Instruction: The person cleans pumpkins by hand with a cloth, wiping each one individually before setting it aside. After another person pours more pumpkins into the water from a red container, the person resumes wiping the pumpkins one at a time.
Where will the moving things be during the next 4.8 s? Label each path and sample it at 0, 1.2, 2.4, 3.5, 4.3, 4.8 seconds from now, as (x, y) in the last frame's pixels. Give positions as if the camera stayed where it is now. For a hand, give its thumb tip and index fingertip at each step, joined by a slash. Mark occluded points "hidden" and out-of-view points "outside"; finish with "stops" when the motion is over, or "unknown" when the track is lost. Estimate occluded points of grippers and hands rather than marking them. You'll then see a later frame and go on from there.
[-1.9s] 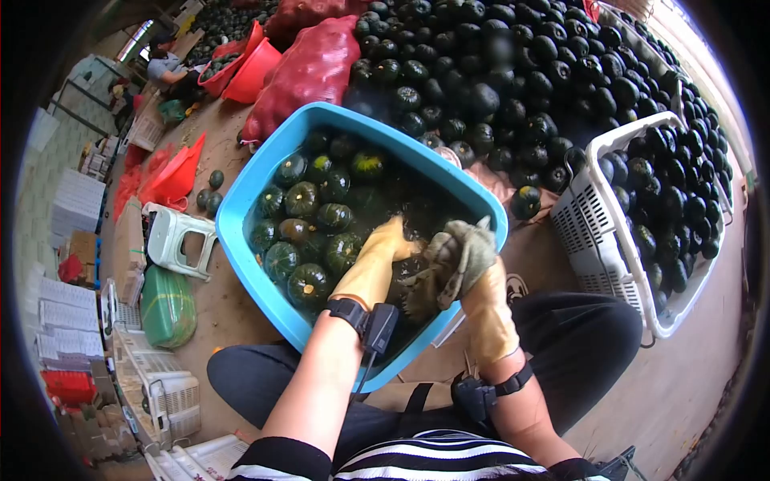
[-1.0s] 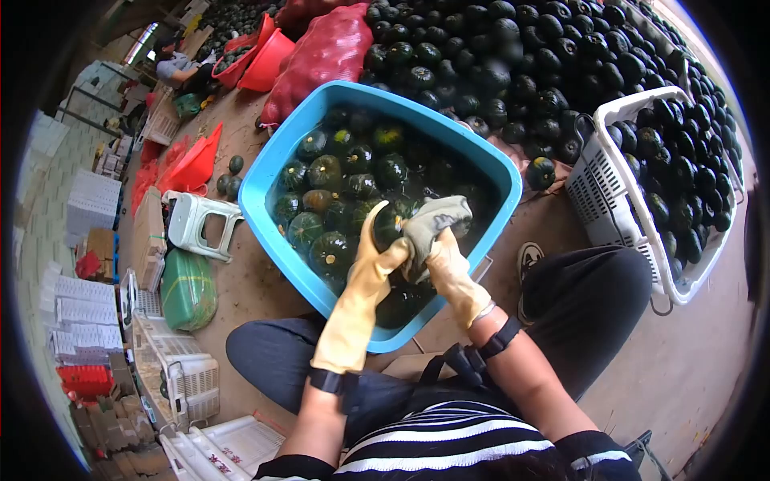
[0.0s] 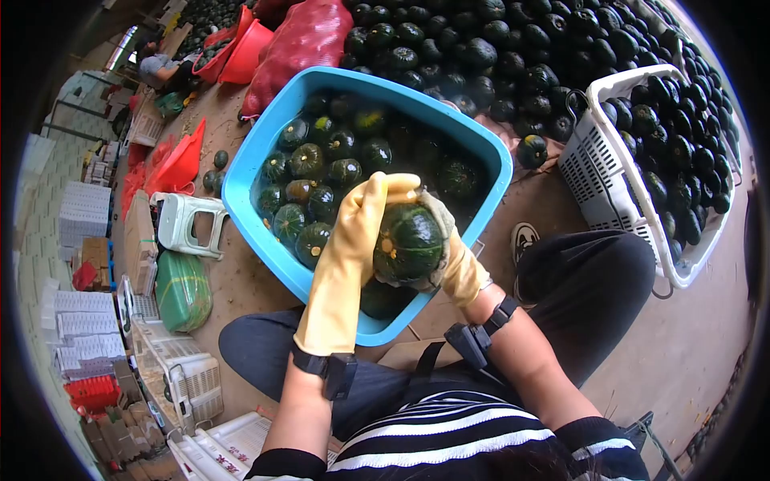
grey-green wiping cloth: (440, 226) (406, 220) (435, 207) (440, 204) (419, 217) (412, 227)
small dark green pumpkin: (408, 243) (380, 250) hidden hidden hidden hidden
small dark green pumpkin: hidden hidden hidden hidden (389, 221) (395, 250)
left hand: (376, 173)/(408, 183) (378, 213)/(382, 206) (444, 128)/(428, 118) (449, 158)/(432, 137) (405, 244)/(380, 191) (411, 279)/(385, 210)
right hand: (413, 210)/(394, 207) (399, 212)/(389, 211) (452, 183)/(441, 194) (448, 187)/(437, 195) (409, 215)/(405, 214) (397, 229)/(393, 223)

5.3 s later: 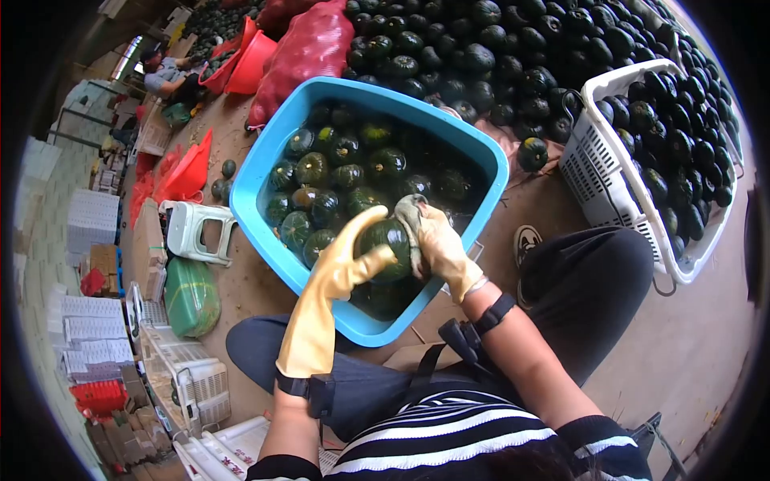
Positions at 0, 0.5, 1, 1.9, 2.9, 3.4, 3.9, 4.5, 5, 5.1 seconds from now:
grey-green wiping cloth: (410, 224) (441, 215) (428, 212) (429, 226) (427, 210) (414, 230) (407, 228) (444, 220) (425, 215) (417, 206)
small dark green pumpkin: (386, 249) (417, 234) (394, 223) (384, 92) hidden hidden hidden hidden hidden hidden
small dark green pumpkin: hidden hidden hidden hidden (400, 226) (385, 222) (387, 249) (415, 234) (386, 220) (382, 223)
left hand: (381, 249)/(377, 211) (382, 169)/(406, 167) (416, 241)/(378, 194) (379, 136)/(400, 119) (398, 204)/(389, 186) (405, 240)/(383, 199) (405, 259)/(383, 219) (381, 178)/(407, 178) (404, 239)/(373, 191) (405, 247)/(381, 196)
right hand: (401, 210)/(396, 213) (435, 193)/(407, 199) (424, 199)/(418, 207) (435, 194)/(420, 203) (416, 207)/(410, 196) (408, 206)/(403, 203) (394, 220)/(388, 216) (431, 188)/(408, 199) (414, 200)/(410, 197) (398, 217)/(399, 208)

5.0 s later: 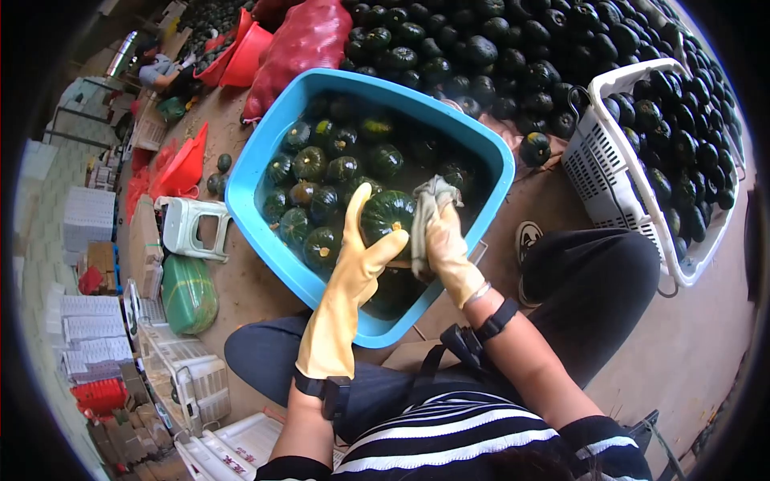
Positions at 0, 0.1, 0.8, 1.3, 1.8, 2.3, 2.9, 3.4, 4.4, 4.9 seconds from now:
grey-green wiping cloth: (428, 214) (421, 205) (427, 247) (476, 174) (478, 170) (475, 175) (477, 179) (426, 223) (419, 218) (438, 230)
small dark green pumpkin: (389, 220) (384, 223) (704, 124) hidden hidden hidden hidden hidden hidden hidden
small dark green pumpkin: hidden hidden hidden hidden hidden hidden (415, 184) (407, 197) (384, 242) (414, 211)
left hand: (408, 241)/(374, 189) (409, 248)/(383, 194) (628, 69)/(616, 57) (477, 164)/(469, 157) (461, 188)/(467, 171) (455, 241)/(459, 206) (424, 197)/(427, 164) (428, 222)/(402, 167) (389, 205)/(396, 198) (401, 204)/(386, 183)
right hand: (418, 198)/(413, 195) (401, 217)/(401, 207) (431, 197)/(418, 185) (480, 154)/(464, 142) (500, 144)/(471, 143) (506, 140)/(467, 133) (495, 147)/(477, 145) (428, 196)/(417, 193) (403, 210)/(400, 204) (436, 189)/(417, 197)

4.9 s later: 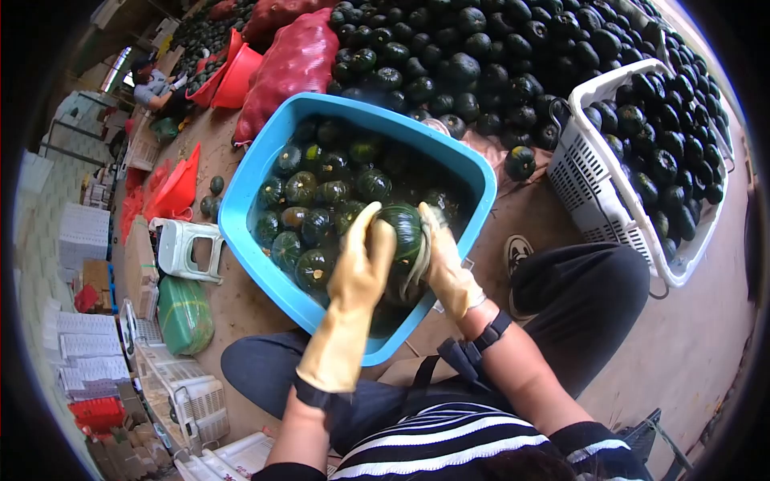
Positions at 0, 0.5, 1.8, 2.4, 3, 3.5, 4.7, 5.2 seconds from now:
grey-green wiping cloth: (423, 250) (419, 244) (390, 256) (397, 244) (394, 248) (404, 262) (413, 239) (415, 232)
small dark green pumpkin: (398, 233) (388, 252) hidden hidden hidden hidden hidden hidden
small dark green pumpkin: hidden hidden (369, 256) (357, 246) (377, 266) (381, 275) (357, 40) hidden
left hand: (385, 228)/(371, 207) (364, 226)/(392, 217) (383, 255)/(368, 219) (374, 257)/(356, 229) (400, 280)/(371, 233) (359, 227)/(384, 231) (338, 94)/(359, 94) (394, 181)/(377, 167)
right hand: (419, 211)/(401, 219) (408, 218)/(398, 227) (383, 244)/(380, 231) (391, 240)/(386, 228) (382, 237)/(380, 231) (389, 238)/(372, 238) (432, 199)/(422, 209) (436, 195)/(424, 205)

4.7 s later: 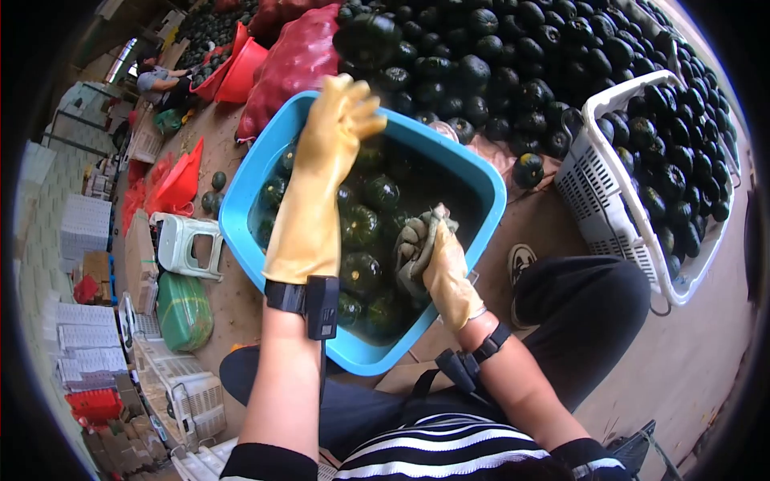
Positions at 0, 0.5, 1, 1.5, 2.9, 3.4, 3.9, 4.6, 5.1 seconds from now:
grey-green wiping cloth: (419, 250) (421, 243) (429, 222) (408, 254) (414, 265) (421, 243) (421, 253) (433, 239) (441, 243)
small dark green pumpkin: hidden hidden (394, 244) (382, 259) (388, 280) (387, 250) (396, 234) hidden hidden
left hand: (346, 97)/(368, 98) (401, 187)/(383, 171) (392, 245)/(388, 213) (390, 262)/(376, 224) (367, 214)/(393, 223) (407, 271)/(378, 226) (398, 228)/(391, 216) (415, 205)/(405, 189) (427, 223)/(417, 215)
right hand: (440, 210)/(429, 219) (443, 206)/(431, 215) (411, 228)/(405, 218) (405, 236)/(389, 232) (403, 233)/(379, 243) (412, 227)/(406, 221) (429, 232)/(410, 224) (468, 214)/(451, 207) (483, 207)/(464, 208)

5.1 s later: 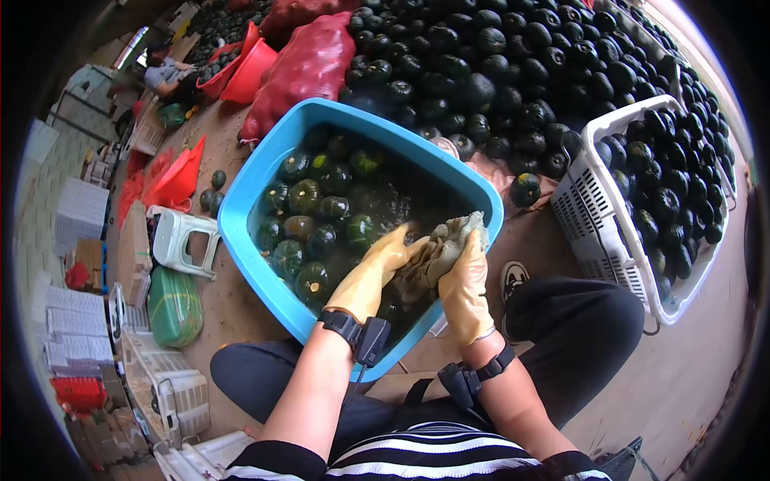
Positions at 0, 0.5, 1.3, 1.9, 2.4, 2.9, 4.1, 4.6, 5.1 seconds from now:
grey-green wiping cloth: (438, 256) (454, 246) (400, 263) (411, 267) (398, 271) (409, 287) (417, 259) (450, 238) (451, 230)
small dark green pumpkin: hidden hidden (379, 278) (380, 262) (383, 285) (383, 292) (332, 113) hidden hidden
left hand: (424, 236)/(415, 227) (403, 282)/(427, 252) (381, 252)/(376, 239) (395, 277)/(365, 237) (407, 301)/(375, 252) (384, 244)/(401, 246) (301, 118)/(332, 110) (418, 228)/(413, 222) (377, 209)/(393, 199)
right hand: (481, 223)/(462, 224) (503, 214)/(480, 202) (389, 256)/(384, 246) (411, 243)/(402, 237) (390, 268)/(383, 265) (404, 248)/(386, 250) (437, 224)/(424, 219) (483, 212)/(468, 200) (485, 210)/(469, 194)

